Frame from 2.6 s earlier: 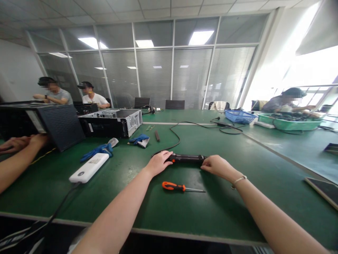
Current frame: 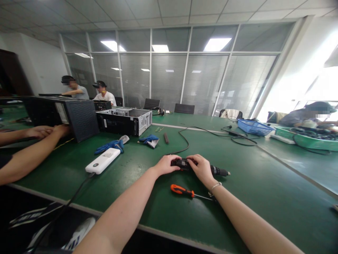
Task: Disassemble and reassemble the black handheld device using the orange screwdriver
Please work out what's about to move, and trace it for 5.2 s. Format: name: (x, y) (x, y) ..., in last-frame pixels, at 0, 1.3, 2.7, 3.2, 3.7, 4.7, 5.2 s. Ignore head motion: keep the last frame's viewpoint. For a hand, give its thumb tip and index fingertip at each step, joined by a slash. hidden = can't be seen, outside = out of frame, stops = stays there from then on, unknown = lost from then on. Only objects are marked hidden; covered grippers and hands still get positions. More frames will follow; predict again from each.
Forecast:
orange-handled screwdriver: (189, 193) (189, 193) (199, 153) (197, 154) (193, 156) stops
right hand: (190, 160)/(187, 160) (188, 161)/(185, 160) (205, 154)/(209, 141) (201, 156)/(204, 142) (198, 159)/(197, 145) stops

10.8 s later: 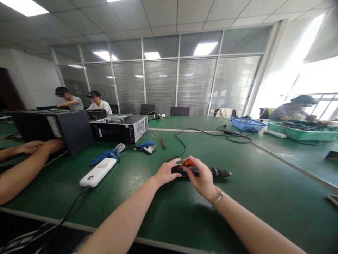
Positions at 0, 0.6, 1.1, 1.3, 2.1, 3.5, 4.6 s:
orange-handled screwdriver: (185, 164) (178, 164) (178, 163) (177, 164) hidden (176, 164) (195, 166)
left hand: (181, 177)/(182, 160) (180, 174)/(181, 166) (179, 174)/(180, 172) (178, 172)/(179, 172) (178, 172)/(180, 171) (181, 176)/(180, 172) (182, 177)/(183, 164)
right hand: (188, 168)/(190, 157) (181, 167)/(177, 155) (181, 167)/(176, 156) (181, 168)/(175, 157) (180, 168)/(173, 156) (181, 168)/(174, 158) (193, 164)/(193, 151)

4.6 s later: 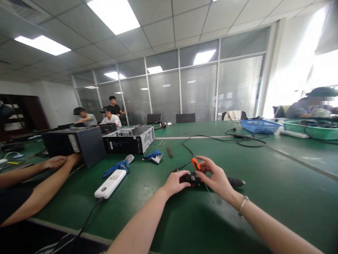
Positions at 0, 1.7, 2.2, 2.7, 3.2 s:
black corded handheld device: (206, 181) hidden hidden (280, 169) (293, 170)
orange-handled screwdriver: (201, 174) (209, 203) stops
left hand: (190, 186)/(191, 173) (188, 186)/(189, 173) (188, 187)/(189, 176) (186, 181)/(188, 180) (183, 178)/(182, 173)

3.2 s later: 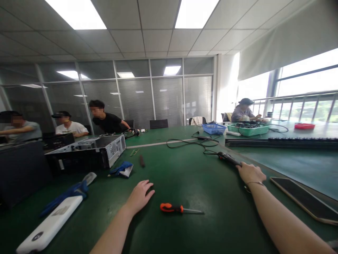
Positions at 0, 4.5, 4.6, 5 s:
black corded handheld device: (236, 164) hidden (195, 175) (177, 188)
left hand: (155, 191)/(154, 185) (155, 196)/(153, 186) (156, 197)/(152, 180) (164, 203)/(162, 180)

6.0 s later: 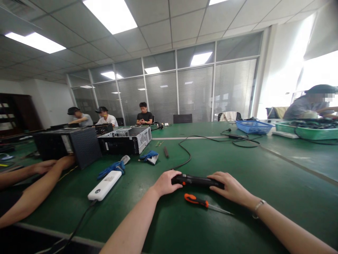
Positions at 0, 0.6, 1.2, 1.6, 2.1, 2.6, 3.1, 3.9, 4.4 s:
black corded handheld device: (202, 181) (203, 183) (201, 186) (200, 185) (201, 184) (202, 183) (200, 182) (206, 181) (240, 168)
right hand: (212, 188)/(207, 179) (213, 190)/(207, 180) (212, 193)/(207, 183) (211, 192)/(206, 182) (211, 190)/(206, 181) (209, 190)/(204, 179) (209, 189)/(204, 180) (215, 187)/(210, 178) (244, 171)/(247, 171)

